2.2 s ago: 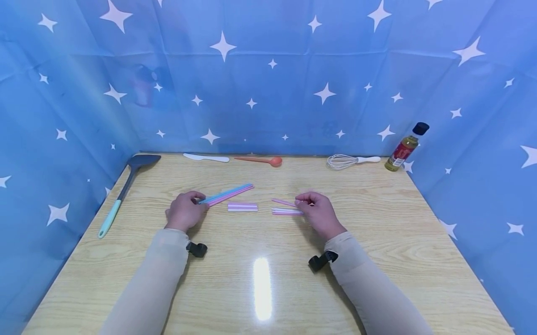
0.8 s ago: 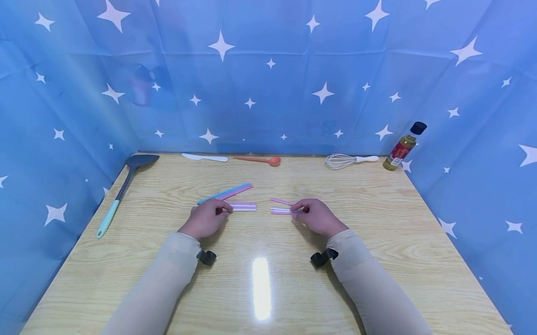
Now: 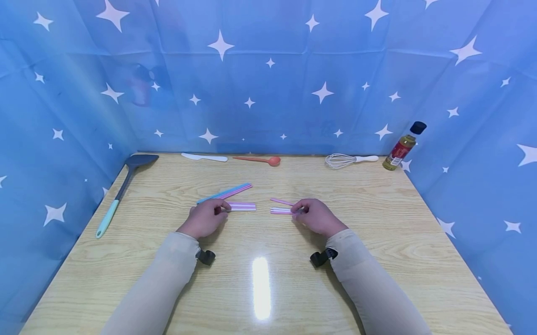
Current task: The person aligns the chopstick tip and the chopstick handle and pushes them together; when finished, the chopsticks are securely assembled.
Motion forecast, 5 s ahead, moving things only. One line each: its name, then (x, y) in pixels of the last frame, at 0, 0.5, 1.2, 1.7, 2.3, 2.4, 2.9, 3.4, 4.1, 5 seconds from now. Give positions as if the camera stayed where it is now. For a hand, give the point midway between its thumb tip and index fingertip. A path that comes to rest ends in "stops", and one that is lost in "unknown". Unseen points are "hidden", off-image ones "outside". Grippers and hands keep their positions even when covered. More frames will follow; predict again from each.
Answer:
white chopstick handle: (241, 210) (241, 211) (239, 218) (242, 214) (246, 211) (246, 210) (246, 210) (246, 208) (245, 206) (207, 190)
white chopstick tip: (285, 211) (285, 211) (286, 214) (286, 214) (280, 210) (279, 210) (277, 210) (276, 208) (275, 207) (233, 182)
left hand: (235, 212) (235, 213) (233, 219) (237, 216) (240, 212) (239, 212) (239, 212) (240, 209) (238, 205) (200, 195)
right hand: (299, 215) (299, 215) (302, 216) (303, 217) (296, 214) (296, 214) (295, 213) (295, 209) (294, 205) (307, 201)

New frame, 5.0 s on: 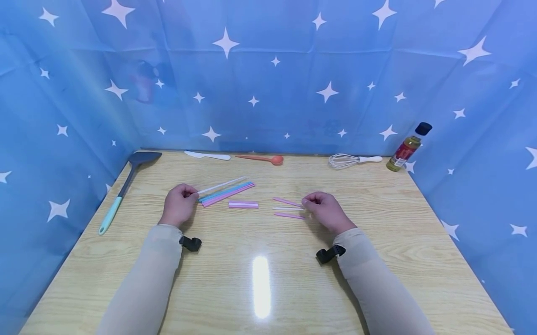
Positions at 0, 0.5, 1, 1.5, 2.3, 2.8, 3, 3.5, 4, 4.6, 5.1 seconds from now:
left hand: (203, 193) (204, 194) (205, 195) (226, 199) (237, 207) (237, 207) (236, 208) (238, 209) (238, 211) (245, 207) (246, 207)
right hand: (310, 201) (309, 202) (308, 204) (304, 209) (307, 213) (307, 213) (306, 213) (306, 214) (308, 214) (303, 212) (302, 212)

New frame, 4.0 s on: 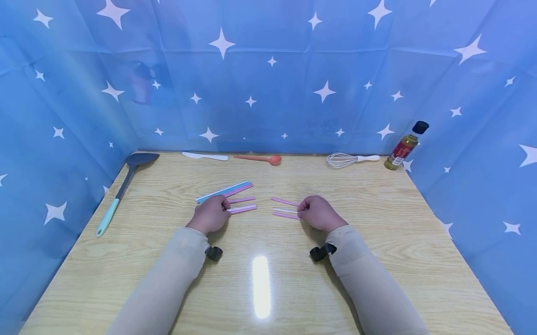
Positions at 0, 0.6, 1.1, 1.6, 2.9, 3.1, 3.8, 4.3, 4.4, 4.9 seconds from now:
white chopstick handle: (242, 208) (248, 206) (248, 205) (248, 203) (234, 191) (219, 186) (211, 187) (213, 191) stops
white chopstick tip: (287, 211) (282, 206) (280, 206) (279, 203) (265, 189) (246, 181) (234, 181) stops
left hand: (236, 211) (243, 208) (244, 208) (244, 205) (228, 194) (211, 190) (203, 192) (203, 196) (204, 196) (213, 199)
right hand: (306, 214) (301, 211) (300, 211) (299, 206) (302, 198) (302, 201) (301, 207) stops

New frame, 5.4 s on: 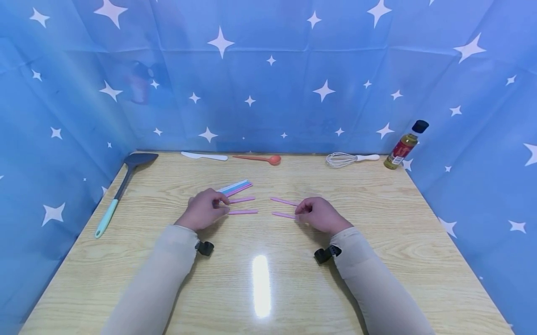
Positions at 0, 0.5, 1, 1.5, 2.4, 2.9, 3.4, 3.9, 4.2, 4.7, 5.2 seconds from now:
pink chopstick handle: (243, 212) (242, 212) (246, 211) (250, 209) (249, 206) (249, 202) (249, 200) (229, 190) (213, 185) (208, 188) (210, 191)
pink chopstick tip: (286, 215) (286, 215) (285, 211) (282, 209) (278, 206) (278, 202) (278, 201) (259, 187) (239, 179) (232, 182) (234, 182)
left hand: (234, 207) (237, 216) (240, 212) (243, 210) (245, 204) (245, 202) (244, 200) (223, 191) (206, 189) (202, 193) (204, 194)
right hand: (303, 216) (305, 220) (303, 216) (301, 213) (298, 209) (299, 203) (298, 203) (303, 199) (308, 205) (307, 206) (303, 207)

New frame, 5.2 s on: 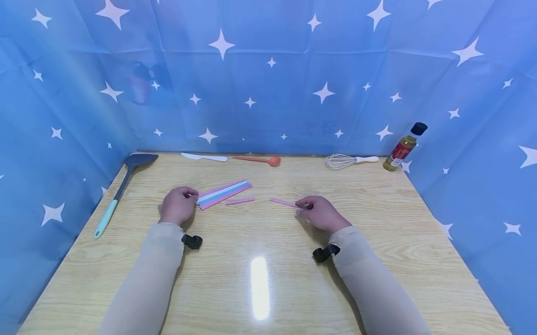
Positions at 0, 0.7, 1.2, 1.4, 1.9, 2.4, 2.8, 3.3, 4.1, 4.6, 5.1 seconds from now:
pink chopstick handle: (240, 202) (240, 202) (240, 206) (240, 206) (241, 214) (246, 212) (250, 213) (249, 213) (249, 200) stops
pink chopstick tip: (284, 203) (284, 203) (284, 204) (284, 205) (283, 216) (284, 214) (281, 213) (280, 213) (279, 198) stops
left hand: (204, 195) (237, 205) (236, 213) (237, 213) (236, 214) (239, 215) (242, 212) (242, 212) (242, 202) (243, 200) (244, 197)
right hand: (303, 208) (302, 210) (303, 212) (303, 213) (304, 215) (304, 217) (302, 216) (301, 214) (301, 199) stops

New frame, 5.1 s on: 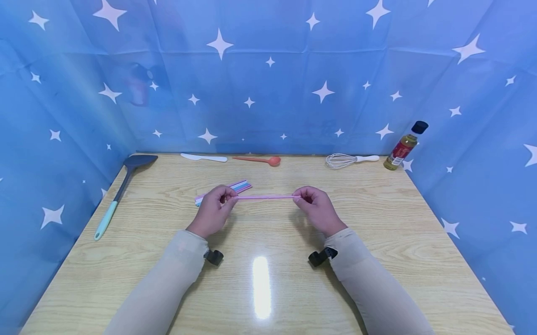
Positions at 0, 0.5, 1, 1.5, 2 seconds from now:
pink chopstick handle: (249, 198) (249, 198) (247, 198) (215, 184) (207, 188)
pink chopstick tip: (279, 197) (278, 197) (277, 197) (244, 176) (231, 181)
left hand: (244, 198) (243, 198) (241, 197) (210, 187) (199, 193)

